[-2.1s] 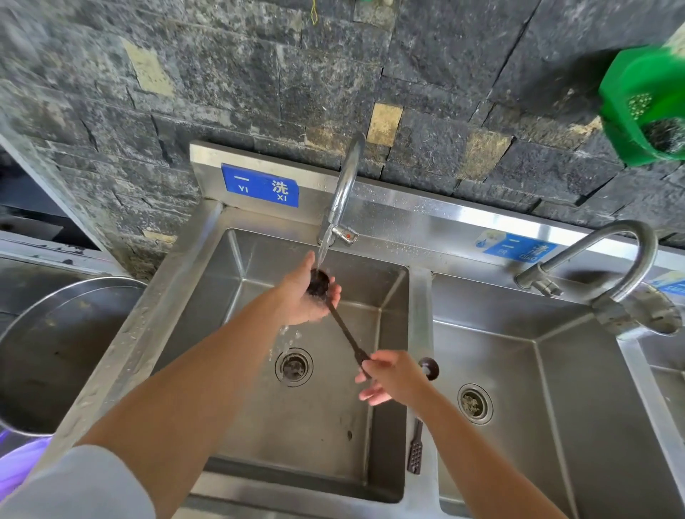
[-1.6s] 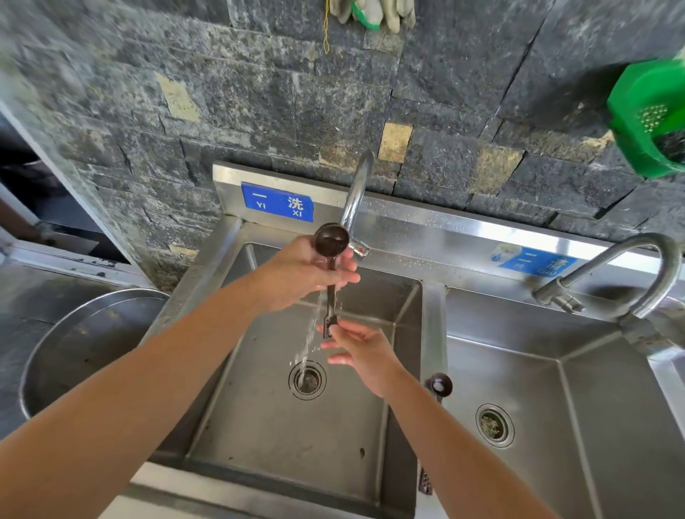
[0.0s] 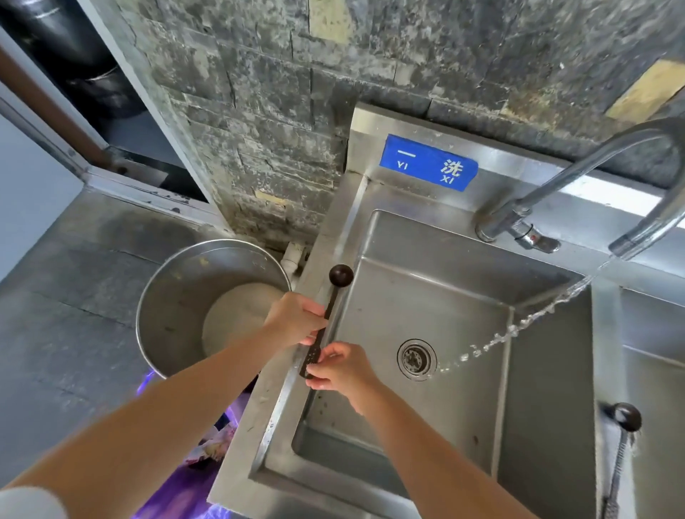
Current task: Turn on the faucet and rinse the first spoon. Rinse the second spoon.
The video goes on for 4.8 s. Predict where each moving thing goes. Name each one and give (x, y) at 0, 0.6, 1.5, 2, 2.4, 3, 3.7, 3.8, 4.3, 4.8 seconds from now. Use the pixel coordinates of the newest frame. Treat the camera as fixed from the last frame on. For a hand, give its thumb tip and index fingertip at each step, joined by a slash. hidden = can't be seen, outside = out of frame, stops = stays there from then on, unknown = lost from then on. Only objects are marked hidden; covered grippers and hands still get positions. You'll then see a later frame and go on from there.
dark brown long-handled spoon: (325, 319) (322, 317) (341, 328) stops
dark brown long-handled spoon: (619, 462) (619, 462) (619, 462) (617, 465) (573, 432) (483, 418) (481, 421) (478, 410) (497, 392) (479, 370)
left hand: (322, 323)/(325, 319) (324, 318)/(313, 320) (538, 421)/(540, 423) (625, 459)/(618, 450) (575, 414)/(577, 412) (485, 384)/(489, 389) (472, 368)/(487, 370) (481, 363)/(494, 364) (512, 356)/(519, 344) (504, 330)/(520, 356)
right hand: (306, 374)/(314, 365) (321, 354)/(313, 360) (659, 470)/(637, 463) (621, 494)/(612, 480) (569, 454)/(578, 452) (485, 445)/(479, 432) (489, 452)/(480, 439) (499, 431)/(486, 420) (498, 332)/(493, 333) (498, 316)/(495, 316)

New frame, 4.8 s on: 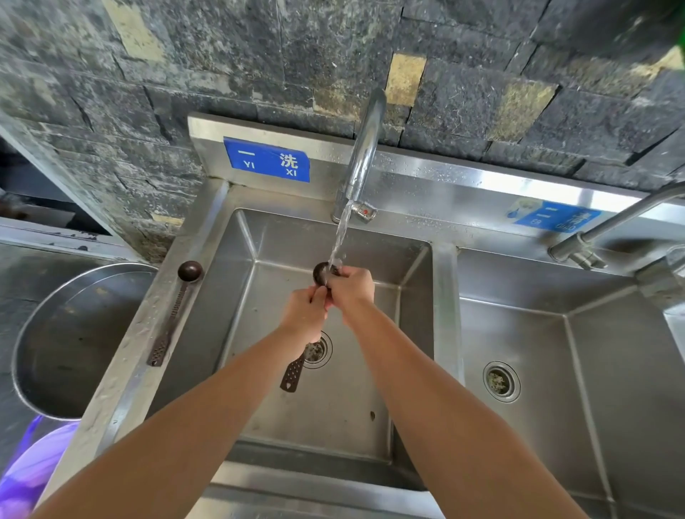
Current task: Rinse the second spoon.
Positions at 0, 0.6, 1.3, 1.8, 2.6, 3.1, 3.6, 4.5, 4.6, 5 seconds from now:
dark brown long-handled spoon: (306, 329) (298, 325) (321, 290) (300, 307) (325, 309) (372, 269) (369, 277) (353, 301) (371, 291) (352, 301)
left hand: (321, 288)/(328, 306) (317, 289)/(321, 309) (318, 284)/(315, 288) (330, 287)/(323, 307) (329, 259)/(336, 278) (334, 252)/(341, 259) (324, 268)/(342, 269) (340, 251)/(350, 249) (329, 277)/(350, 272) (342, 242)/(355, 238)
right hand: (323, 279)/(322, 280) (326, 291)/(317, 277) (317, 257)/(327, 255) (316, 263)/(314, 249) (325, 277)/(316, 277) (379, 268)/(402, 298) (371, 273)/(399, 302) (351, 286)/(352, 325) (365, 282)/(382, 321) (346, 278)/(349, 317)

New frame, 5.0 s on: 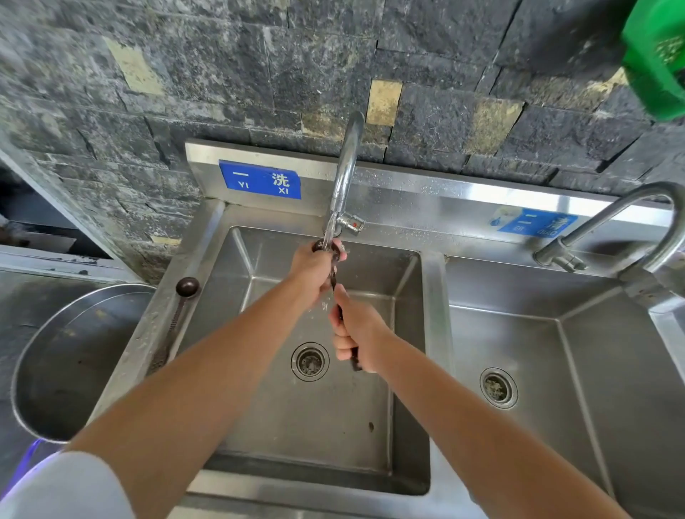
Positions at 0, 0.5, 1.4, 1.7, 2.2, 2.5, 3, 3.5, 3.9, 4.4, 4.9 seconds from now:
dark brown long-handled spoon: (340, 306) (337, 305) (365, 278) (366, 284) (340, 278) (340, 268) (323, 283) (326, 277) (322, 277) (309, 281) (303, 288)
left hand: (330, 252)/(342, 248) (324, 257)/(335, 250) (330, 274)/(343, 272) (316, 295)/(334, 281) (313, 313)/(328, 287) (312, 291)/(328, 285) (317, 288)/(317, 286) (316, 295)/(310, 297) (306, 295)/(307, 314) (283, 303)/(287, 318) (277, 313)/(279, 319)
right hand: (334, 285)/(337, 321) (333, 284)/(341, 315) (359, 272)/(388, 298) (364, 285)/(380, 282) (311, 298)/(313, 301) (314, 287)/(308, 279) (318, 281)/(310, 280) (330, 270)/(321, 271) (328, 260)/(318, 260) (311, 274)/(308, 273) (304, 273)/(301, 278)

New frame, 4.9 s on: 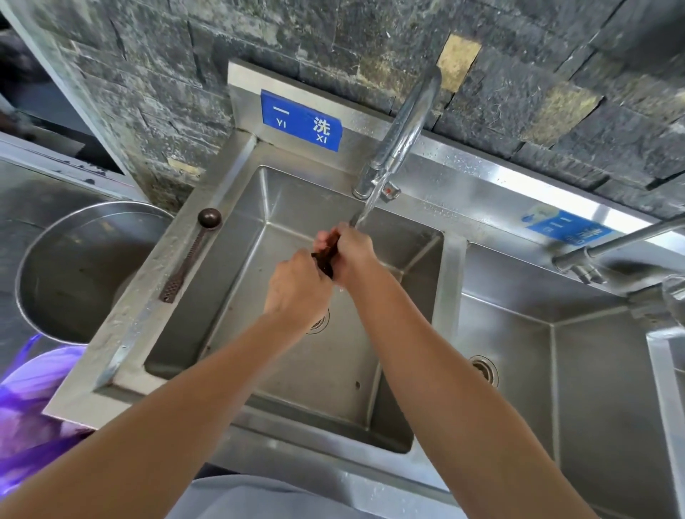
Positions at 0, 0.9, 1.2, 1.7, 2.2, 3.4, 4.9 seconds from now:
dark brown long-handled spoon: (336, 244) (348, 237) (345, 232) (348, 235) (357, 235) (380, 268) (346, 224)
left hand: (309, 263)/(309, 270) (323, 247)/(319, 258) (310, 251)/(308, 254) (317, 247)/(314, 259) (315, 244)/(318, 261) (338, 233)/(358, 232) (330, 217)/(319, 221)
right hand: (336, 229)/(334, 233) (360, 216)/(362, 219) (343, 214)/(347, 228) (365, 213)/(368, 220) (393, 204)/(386, 209) (424, 293)/(417, 292) (347, 231)/(350, 225)

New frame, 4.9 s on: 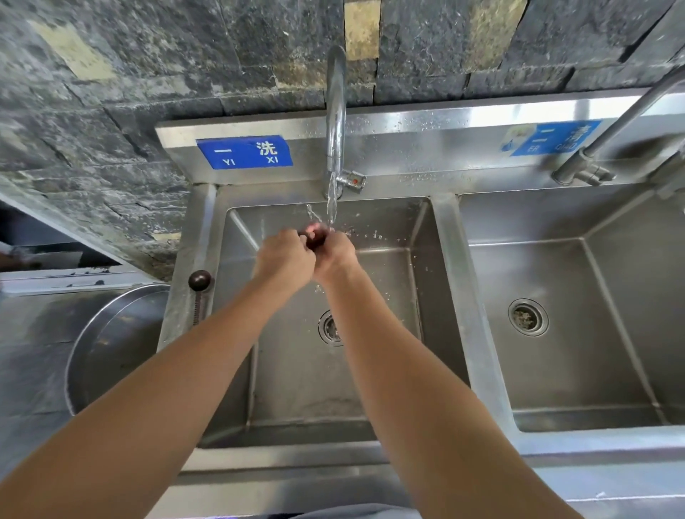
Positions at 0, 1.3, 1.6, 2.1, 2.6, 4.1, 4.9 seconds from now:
dark brown long-handled spoon: (320, 237) (358, 265) (376, 285) (375, 295) (376, 297) (363, 266) (361, 284)
left hand: (301, 238)/(293, 245) (316, 270)/(330, 278) (314, 261)/(335, 251) (333, 264)/(338, 252) (328, 262)/(336, 253) (378, 183)/(380, 240) (355, 190)/(359, 229)
right hand: (326, 242)/(324, 237) (407, 250)/(403, 256) (429, 292)/(423, 296) (415, 242)/(413, 245) (355, 191)/(350, 188) (343, 257)/(367, 280) (371, 340)/(368, 343)

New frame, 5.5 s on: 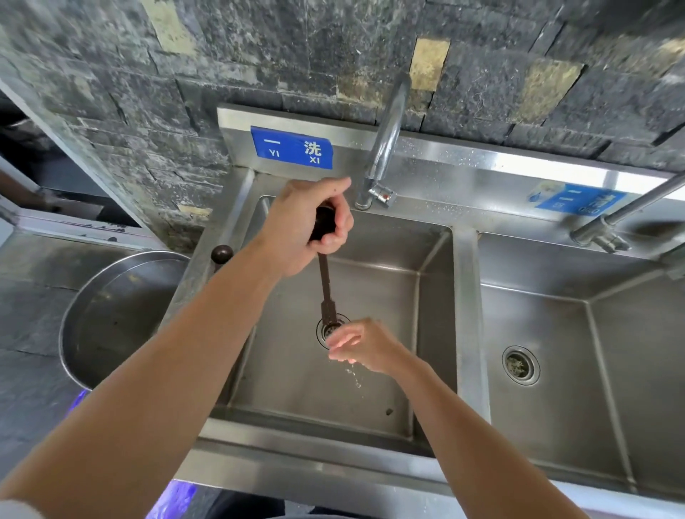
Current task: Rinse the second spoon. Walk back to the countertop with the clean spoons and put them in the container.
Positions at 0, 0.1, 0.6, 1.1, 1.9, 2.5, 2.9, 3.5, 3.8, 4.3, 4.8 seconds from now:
dark brown long-handled spoon: (217, 264) (217, 264) (217, 264) (217, 264) (217, 264) (217, 264) (207, 291) (220, 304) (258, 341) outside outside
dark brown long-handled spoon: (325, 273) (306, 271) (216, 256) (234, 266) (247, 278) (226, 273) (230, 302) (247, 315) (285, 346) outside outside
left hand: (348, 186)/(338, 223) (325, 191)/(313, 226) (217, 198)/(232, 206) (235, 273)/(238, 264) (233, 281)/(259, 297) (228, 264)/(231, 262) (200, 289)/(201, 291) (212, 312)/(207, 313) (251, 354)/(256, 351) outside outside
right hand: (329, 356)/(326, 348) (309, 345)/(305, 324) (209, 300)/(205, 294) (215, 297)/(214, 301) (260, 248)/(258, 231) (222, 305)/(223, 296) (219, 330)/(224, 322) (233, 344)/(238, 339) (265, 378)/(276, 368) outside outside

